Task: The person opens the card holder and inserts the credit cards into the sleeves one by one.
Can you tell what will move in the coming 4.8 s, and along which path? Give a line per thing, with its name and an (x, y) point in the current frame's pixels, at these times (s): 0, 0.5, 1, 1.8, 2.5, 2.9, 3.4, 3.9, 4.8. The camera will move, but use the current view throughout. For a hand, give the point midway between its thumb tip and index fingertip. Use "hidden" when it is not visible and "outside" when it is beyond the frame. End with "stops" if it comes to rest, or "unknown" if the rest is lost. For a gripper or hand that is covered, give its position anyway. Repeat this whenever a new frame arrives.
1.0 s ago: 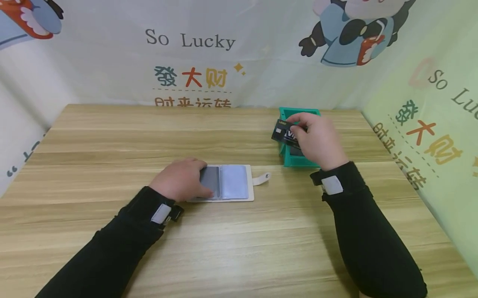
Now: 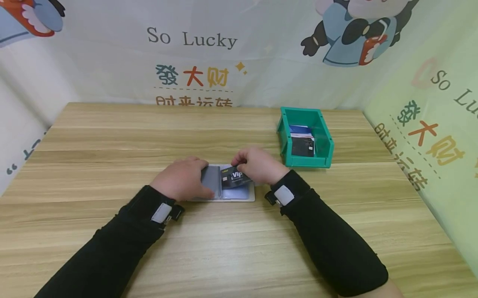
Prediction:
black VIP card: (235, 176) (235, 179) (229, 183) (227, 180) (222, 180) (219, 180) (215, 181) stops
right hand: (230, 166) (228, 167) (220, 171) (222, 185) (217, 184) (217, 182) (214, 178) (212, 178) (285, 133)

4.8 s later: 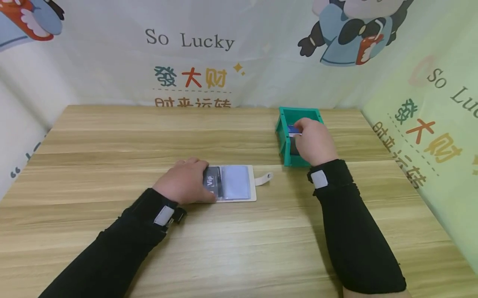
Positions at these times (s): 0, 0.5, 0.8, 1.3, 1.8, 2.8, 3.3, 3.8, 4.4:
black chip card: (294, 147) (294, 145) (294, 144) (294, 144) (293, 142) (298, 138) (298, 127) (260, 140) (233, 158)
left hand: (209, 180) (209, 180) (209, 179) (209, 179) (209, 179) (209, 179) (211, 170) (213, 161) (219, 153)
right hand: (283, 133) (288, 142) (285, 142) (287, 142) (288, 140) (294, 134) (294, 122) (260, 136) (236, 152)

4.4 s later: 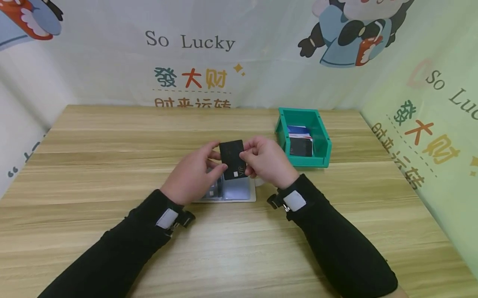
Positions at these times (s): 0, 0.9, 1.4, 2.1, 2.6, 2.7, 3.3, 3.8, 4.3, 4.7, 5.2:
black chip card: (234, 160) (218, 168) (214, 174) (214, 178) (215, 180) (216, 180) (217, 179) (218, 179) (223, 181) (227, 181) (233, 181)
left hand: (220, 154) (211, 155) (208, 160) (208, 164) (210, 165) (210, 165) (211, 167) (211, 166) (216, 176) (214, 177) (220, 177)
right hand: (236, 153) (232, 167) (234, 175) (235, 175) (235, 176) (235, 175) (236, 176) (236, 176) (237, 174) stops

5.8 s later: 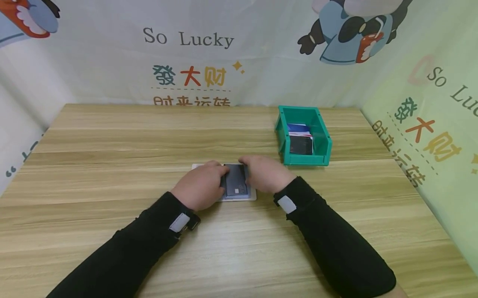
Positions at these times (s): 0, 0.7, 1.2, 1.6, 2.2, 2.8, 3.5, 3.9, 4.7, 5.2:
left hand: (221, 176) (220, 180) (222, 181) (221, 180) (221, 180) (216, 179) (211, 174) (207, 169) (203, 164) (209, 176)
right hand: (238, 168) (235, 168) (232, 167) (232, 165) (229, 162) (232, 158) (222, 161) (211, 170) (213, 182) (220, 173)

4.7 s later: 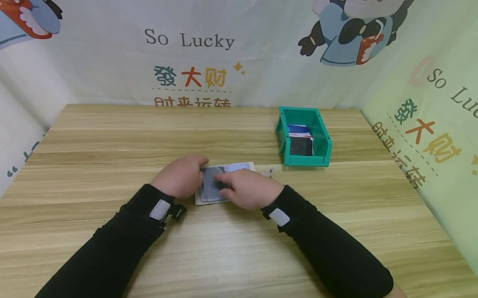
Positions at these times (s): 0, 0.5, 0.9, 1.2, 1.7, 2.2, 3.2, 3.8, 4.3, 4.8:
left hand: (203, 165) (210, 176) stops
right hand: (213, 183) (221, 173) (268, 134) (290, 133) (287, 144) (288, 141) (288, 141) (286, 145) (286, 142) (286, 141)

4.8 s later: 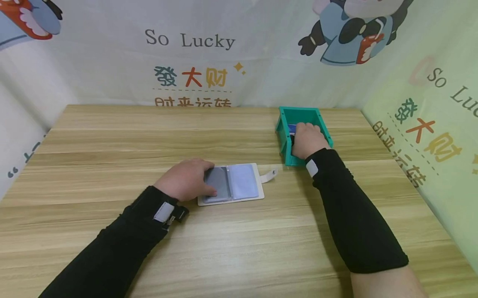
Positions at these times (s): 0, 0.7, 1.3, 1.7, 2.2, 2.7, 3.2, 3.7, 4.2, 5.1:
black chip card: (294, 142) (296, 143) (292, 135) (264, 154) (245, 172) (243, 180) (235, 181) (231, 183) (224, 184) (221, 183)
right hand: (286, 140) (290, 137) (283, 121) (257, 146) (241, 164) (238, 166) (233, 167) (229, 171) (223, 169) (222, 165)

